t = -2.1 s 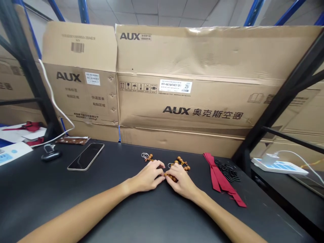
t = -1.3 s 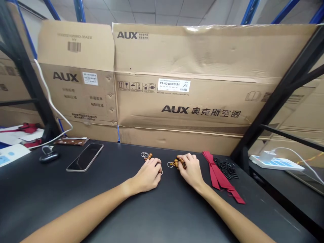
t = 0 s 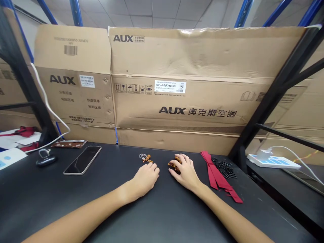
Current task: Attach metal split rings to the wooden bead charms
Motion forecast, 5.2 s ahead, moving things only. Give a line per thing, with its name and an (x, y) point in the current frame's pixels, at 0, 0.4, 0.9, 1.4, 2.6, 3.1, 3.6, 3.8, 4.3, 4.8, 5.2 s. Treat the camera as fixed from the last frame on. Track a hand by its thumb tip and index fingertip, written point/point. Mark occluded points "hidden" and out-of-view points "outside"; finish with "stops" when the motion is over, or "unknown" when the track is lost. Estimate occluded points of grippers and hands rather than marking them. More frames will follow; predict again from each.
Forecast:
metal split ring: (141, 156) hidden hidden hidden hidden (134, 151) stops
metal split ring: (144, 157) (144, 157) (145, 157) (145, 157) (144, 155) (140, 151) stops
wooden bead charm: (174, 166) (174, 166) (170, 175) (172, 168) (171, 167) (169, 164) (174, 160) stops
left hand: (158, 174)/(156, 176) (150, 162)/(150, 160) (157, 173)/(160, 163) (150, 160)/(146, 153) (154, 169)/(148, 155) (149, 161)/(145, 153) (158, 175)/(158, 163) (158, 175)/(158, 163) (157, 175)/(157, 163) (157, 175)/(158, 164) (155, 169)/(152, 160)
right hand: (172, 169)/(171, 163) (172, 169)/(171, 164) (167, 174)/(165, 166) (170, 169)/(175, 156) (170, 168)/(169, 158) (171, 162)/(168, 159) (159, 182)/(156, 168) (161, 179)/(159, 165) stops

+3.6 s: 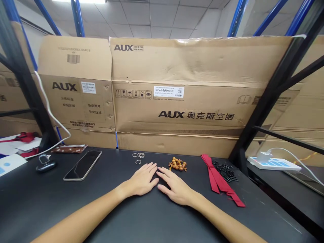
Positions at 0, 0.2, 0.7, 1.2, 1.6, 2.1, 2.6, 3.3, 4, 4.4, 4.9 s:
metal split ring: (138, 162) (138, 162) (138, 162) (138, 162) (143, 165) (150, 168) (157, 173) (157, 174) (160, 179) (161, 178) hidden
wooden bead charm: hidden hidden hidden hidden hidden (176, 164) (170, 171) (168, 175) (166, 178) (169, 179) (168, 180)
left hand: (158, 179)/(158, 167) (158, 179)/(158, 167) (158, 179)/(158, 168) (158, 179)/(158, 168) (156, 174)/(153, 164) (156, 175)/(157, 171) (157, 175)/(158, 177) (156, 173)/(155, 178) (160, 176)/(159, 182) (160, 177)/(160, 182) (162, 181)/(166, 183)
right hand: (160, 186)/(157, 172) (162, 183)/(160, 169) (163, 183)/(161, 171) (164, 183)/(161, 171) (164, 183)/(161, 171) (182, 170)/(177, 164) (172, 173)/(167, 168) (167, 176)/(168, 179) (165, 179)/(167, 183) (165, 177)/(167, 182) (165, 179)/(163, 182)

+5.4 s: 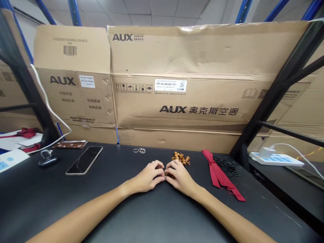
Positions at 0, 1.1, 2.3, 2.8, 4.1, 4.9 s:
metal split ring: hidden hidden (163, 174) (163, 174) (158, 149) (158, 149)
wooden bead charm: (168, 175) hidden (166, 172) (166, 173) (165, 152) (165, 152)
left hand: (164, 178)/(165, 180) (163, 175)/(162, 179) (163, 176)/(163, 179) (162, 175)/(163, 179) (160, 175)/(160, 165) (160, 175)/(160, 165)
right hand: (166, 175)/(164, 176) (165, 176)/(163, 178) (167, 172)/(165, 174) (167, 173)/(165, 176) (167, 174)/(165, 166) (166, 175)/(164, 166)

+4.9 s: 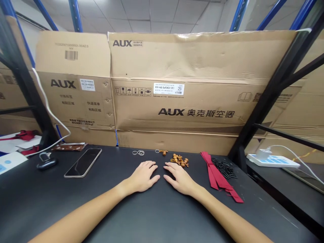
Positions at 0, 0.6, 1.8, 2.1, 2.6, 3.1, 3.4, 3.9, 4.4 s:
metal split ring: (142, 153) (142, 153) (146, 158) (147, 159) (163, 173) (162, 172) (162, 173) (161, 173) (160, 178)
metal split ring: hidden hidden (145, 156) (146, 158) (159, 173) (157, 169) (158, 169) stops
left hand: (159, 177)/(159, 167) (159, 179)/(160, 166) (156, 172)/(154, 163) (157, 173)/(157, 166) (159, 179)/(164, 174) (158, 175)/(160, 172) (157, 174)/(160, 172) (157, 176)/(161, 176) (157, 172)/(161, 173)
right hand: (165, 176)/(163, 168) (163, 185)/(161, 166) (162, 186)/(160, 168) (163, 186)/(160, 168) (165, 180)/(161, 169) (165, 178)/(163, 175) (166, 179)/(164, 176) (167, 176)/(166, 179) (163, 180)/(163, 183)

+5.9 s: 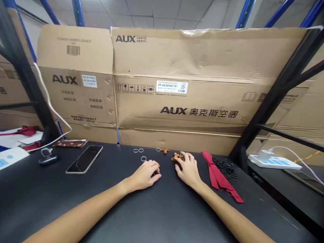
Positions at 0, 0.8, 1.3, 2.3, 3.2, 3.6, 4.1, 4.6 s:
wooden bead charm: (175, 159) (175, 162) (169, 172) (167, 175) (165, 178) (169, 176) stops
right hand: (178, 164)/(175, 159) (176, 165)/(174, 166) (169, 170)/(169, 173) (165, 174)/(164, 176) (164, 174)/(165, 176) (166, 173)/(168, 176) stops

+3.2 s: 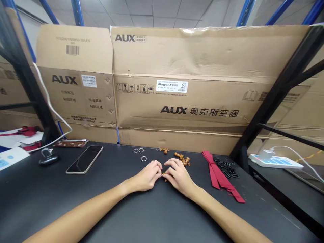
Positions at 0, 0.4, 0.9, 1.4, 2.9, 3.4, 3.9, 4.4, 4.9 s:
metal split ring: (161, 175) (163, 175) (162, 176) (162, 175) (160, 172) (163, 152) stops
wooden bead charm: (166, 178) (170, 176) (169, 176) (170, 176) (170, 172) (168, 155) stops
left hand: (161, 173)/(160, 179) (162, 174)/(161, 179) (162, 176)/(162, 179) (162, 175)/(162, 179) (160, 174)/(159, 176) (161, 175)/(161, 168) stops
right hand: (165, 174)/(166, 176) (167, 173)/(168, 176) (167, 175)/(167, 177) (167, 174)/(167, 177) (167, 172)/(169, 172) (168, 172)/(165, 167) (166, 175)/(164, 166) (166, 175)/(164, 166) (167, 173)/(166, 169)

